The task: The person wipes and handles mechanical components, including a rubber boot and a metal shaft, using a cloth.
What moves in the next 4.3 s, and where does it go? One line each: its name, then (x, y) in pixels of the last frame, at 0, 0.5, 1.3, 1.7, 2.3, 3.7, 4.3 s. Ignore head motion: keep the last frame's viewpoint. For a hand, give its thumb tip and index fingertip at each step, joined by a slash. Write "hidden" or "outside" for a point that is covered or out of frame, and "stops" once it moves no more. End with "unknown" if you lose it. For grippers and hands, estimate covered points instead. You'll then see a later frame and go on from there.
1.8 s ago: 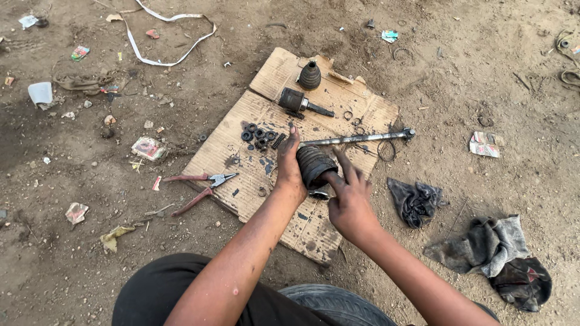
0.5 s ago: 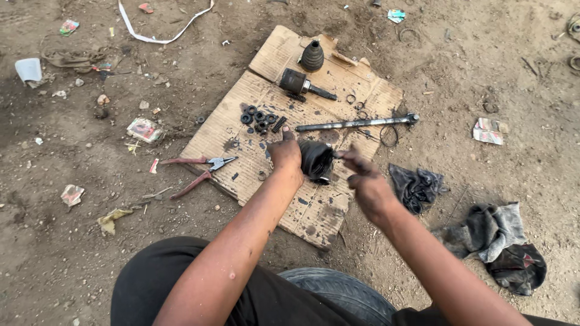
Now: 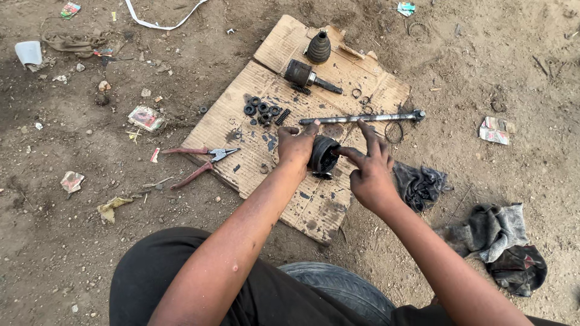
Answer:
black ribbed rubber boot with metal clamp: (324, 155) (323, 156) (315, 147) (307, 146) (304, 153) (310, 154) (309, 151)
small dark greasy rag: (420, 186) (420, 186) (420, 186) (415, 184) (415, 185) (394, 172) (389, 168)
left hand: (317, 123)/(297, 130) (312, 126)/(296, 129) (297, 122)/(288, 128) (292, 124)/(280, 128) (293, 128)/(278, 131) (302, 128)/(289, 132) (298, 126)/(288, 130)
right hand: (362, 176)/(337, 156) (355, 184)/(329, 159) (365, 178)/(356, 153) (428, 190)/(432, 171) (423, 205)/(425, 194) (397, 191)/(398, 182) (405, 180)/(412, 174)

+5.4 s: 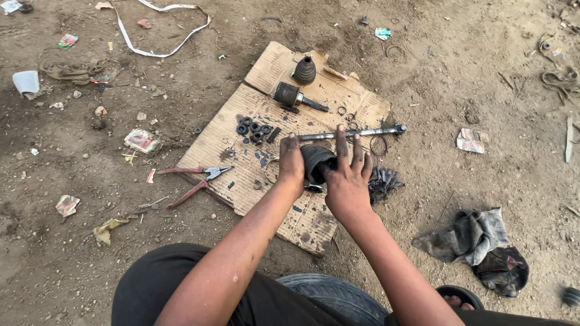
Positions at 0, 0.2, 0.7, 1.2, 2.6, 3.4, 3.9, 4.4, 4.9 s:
black ribbed rubber boot with metal clamp: (317, 163) (322, 159) (320, 160) (320, 157) (277, 135) (339, 173) (334, 168) (320, 156) (309, 174)
small dark greasy rag: (384, 184) (384, 184) (384, 184) (384, 184) (372, 185) (368, 188) stops
left hand: (292, 137)/(300, 139) (297, 134)/(303, 132) (298, 138)/(304, 130) (296, 131)/(309, 122) (235, 110)/(267, 102) (360, 182)/(353, 152) (333, 172)/(352, 128) (319, 179)/(335, 133) (313, 192)/(328, 169)
right hand: (330, 178)/(318, 172) (335, 189)/(323, 173) (326, 192)/(318, 164) (315, 196)/(308, 161) (385, 198)/(385, 184) (354, 168)/(337, 159) (352, 158)/(329, 156) (355, 166)/(356, 144) (360, 182)/(319, 173)

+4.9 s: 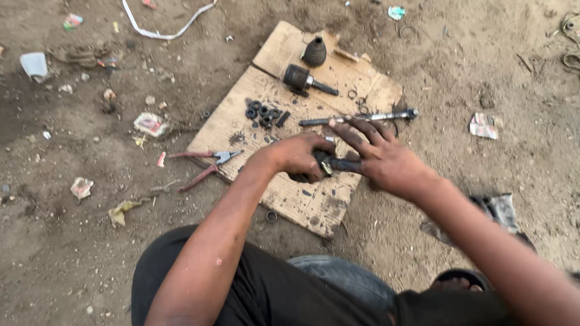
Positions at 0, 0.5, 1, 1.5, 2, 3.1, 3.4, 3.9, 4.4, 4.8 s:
black ribbed rubber boot with metal clamp: (313, 165) (344, 173) (330, 144) (350, 105) (379, 96) (361, 110) (352, 112) (345, 121) (358, 125) (354, 123)
left hand: (316, 182)/(332, 160) (328, 191)/(348, 172) (333, 172)/(357, 154) (361, 159)/(371, 145) (333, 138)/(344, 117) (340, 172)/(343, 132) (338, 169)/(340, 131) (335, 163)/(328, 125) stops
right hand: (364, 173)/(323, 163) (372, 192)/(345, 179) (362, 180)/(368, 151) (373, 186)/(361, 164) (371, 204)/(361, 155) (365, 157)/(375, 135) (366, 159)/(375, 143) (398, 175)/(391, 150) (392, 192)/(394, 167) (388, 194)/(392, 179)

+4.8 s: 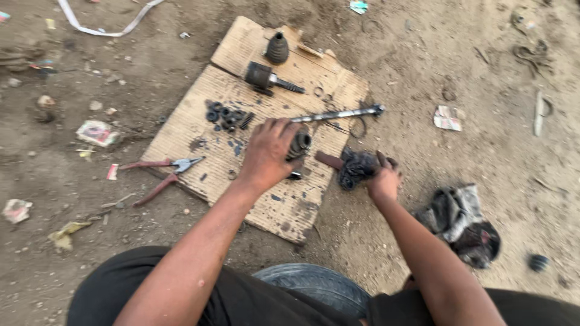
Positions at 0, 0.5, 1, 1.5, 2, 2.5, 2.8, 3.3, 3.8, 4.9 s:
black ribbed rubber boot with metal clamp: (298, 144) (274, 146) (252, 167) (237, 204) stops
small dark greasy rag: (358, 168) (353, 166) (353, 167) (350, 158) (339, 185) (340, 154) (322, 150) (317, 140) (311, 143) (268, 125)
left hand: (304, 163)/(297, 123) (294, 167)/(287, 128) (265, 188)/(253, 159) (304, 166)/(305, 141) (347, 180)/(345, 168) (341, 165)/(332, 153) (311, 131)/(311, 131) (316, 139)/(316, 124) (321, 138)/(317, 130) (245, 90)/(273, 94)
right hand: (365, 183)/(368, 167) (379, 175)/(376, 155) (371, 164)/(375, 150) (357, 157)/(353, 145) (356, 141)/(354, 123) (348, 139)/(347, 118) (394, 123)/(335, 119) (390, 119)/(312, 129) (363, 128)/(311, 132) (310, 196)/(313, 138)

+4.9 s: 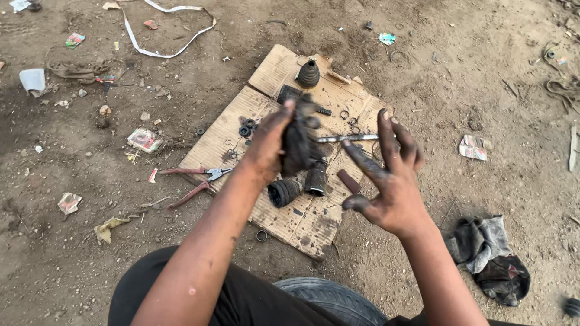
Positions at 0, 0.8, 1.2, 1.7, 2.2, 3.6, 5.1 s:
black ribbed rubber boot with metal clamp: (284, 192) (284, 192) (284, 192) (284, 192) (284, 192) (284, 192) (293, 171)
small dark greasy rag: (300, 138) (359, 167) (342, 168) (327, 183) (292, 158) (366, 164) (417, 185)
left hand: (284, 105)/(307, 110) (352, 164)/(335, 146) (353, 171)/(328, 151) (336, 166)/(326, 153) (272, 127)/(282, 137) (364, 175)/(335, 141) (295, 166)/(280, 164)
right hand: (337, 200)/(342, 150) (343, 197)/(350, 153) (334, 199)/(345, 157) (322, 213)/(331, 183) (286, 235)/(279, 190) (350, 159)/(402, 133) (382, 184)/(389, 154)

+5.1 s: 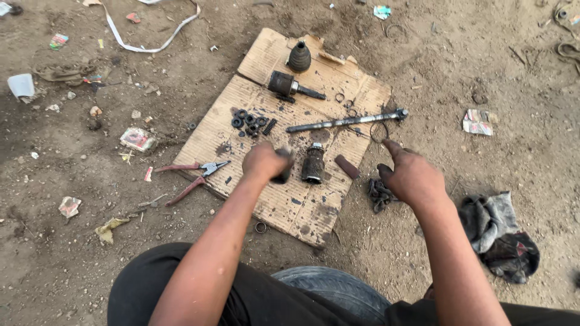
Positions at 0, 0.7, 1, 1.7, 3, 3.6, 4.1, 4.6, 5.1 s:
black ribbed rubber boot with metal clamp: (282, 166) (310, 155) (318, 155) (330, 147) (346, 142) (307, 116) (294, 108) (300, 125) (301, 131)
small dark greasy rag: (380, 194) (380, 194) (380, 194) (380, 194) (380, 194) (380, 194) (395, 184) (387, 187) (390, 182)
left hand: (289, 158)/(274, 157) (308, 131)/(314, 138) (313, 133)/(315, 143) (324, 134)/(298, 130) (334, 155)/(330, 85) (295, 127)/(284, 77) (285, 116)/(271, 83) (294, 130)/(277, 95) (295, 135)/(282, 98)
right hand: (378, 171)/(384, 140) (352, 173)/(318, 153) (342, 177)/(323, 160) (341, 174)/(328, 159) (337, 180)/(325, 140) (330, 176)/(333, 143) (417, 189)/(422, 173) (370, 205)/(376, 192) (383, 195)/(381, 191)

